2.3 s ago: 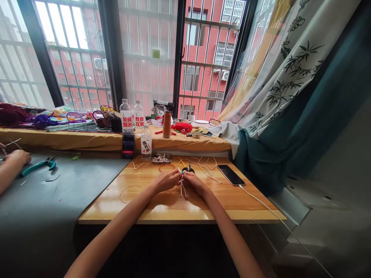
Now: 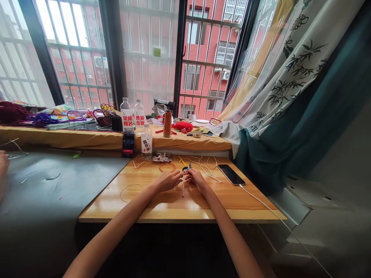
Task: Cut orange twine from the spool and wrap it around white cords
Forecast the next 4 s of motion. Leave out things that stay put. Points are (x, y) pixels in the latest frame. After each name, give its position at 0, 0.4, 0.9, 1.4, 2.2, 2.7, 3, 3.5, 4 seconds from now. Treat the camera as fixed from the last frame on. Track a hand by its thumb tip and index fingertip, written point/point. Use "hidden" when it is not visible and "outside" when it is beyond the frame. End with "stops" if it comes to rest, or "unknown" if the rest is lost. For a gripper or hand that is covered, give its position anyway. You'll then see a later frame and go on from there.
right hand: (187, 171)/(186, 172) (184, 171)/(184, 174) (180, 174)/(181, 177) (180, 176)/(179, 178) (186, 170)/(184, 170) (187, 170)/(186, 171) (188, 169)/(187, 169) (188, 169)/(187, 169) (187, 171)/(184, 172)

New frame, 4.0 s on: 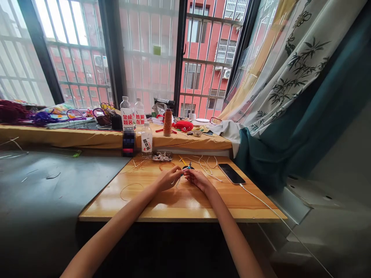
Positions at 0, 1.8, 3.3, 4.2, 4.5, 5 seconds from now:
right hand: (187, 170)/(184, 171) (183, 174)/(182, 177) (180, 177)/(180, 182) (181, 177)/(180, 183) stops

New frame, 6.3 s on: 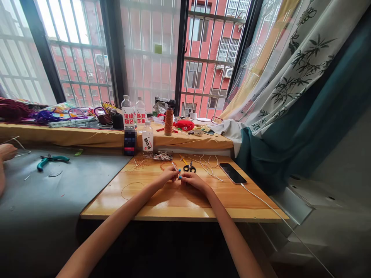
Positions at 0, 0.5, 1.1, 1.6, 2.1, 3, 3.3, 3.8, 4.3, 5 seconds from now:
white cord bundle with blue piece: (179, 174) (185, 169) (187, 169) (186, 170) (186, 170) (185, 171) (185, 171) (185, 169) (184, 169) (180, 169)
left hand: (183, 170)/(178, 174) (186, 175)/(185, 172) (186, 174)/(186, 174) (185, 173)/(184, 177) (183, 171)/(183, 176) (183, 174)/(183, 175) (184, 174)/(185, 177) (181, 173)/(183, 176) (180, 173)/(182, 175) (179, 169)/(179, 174)
right hand: (180, 178)/(180, 182) (186, 170)/(184, 171) (187, 173)/(185, 172) (185, 171)/(184, 171) (186, 170)/(185, 171) (184, 171)/(185, 173) (185, 170)/(186, 171) (186, 168)/(188, 165) (184, 173)/(178, 170) (183, 172)/(182, 171)

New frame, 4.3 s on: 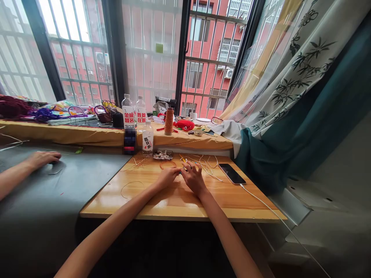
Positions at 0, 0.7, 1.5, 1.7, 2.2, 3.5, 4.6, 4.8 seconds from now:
white cord bundle with blue piece: (184, 169) (180, 169) (184, 169) (183, 169) (182, 171) (184, 177) stops
right hand: (184, 173)/(178, 169) (183, 171)/(182, 170) (185, 171)/(183, 170) (185, 171)/(182, 171) (187, 172)/(183, 172) (181, 173)/(182, 179) stops

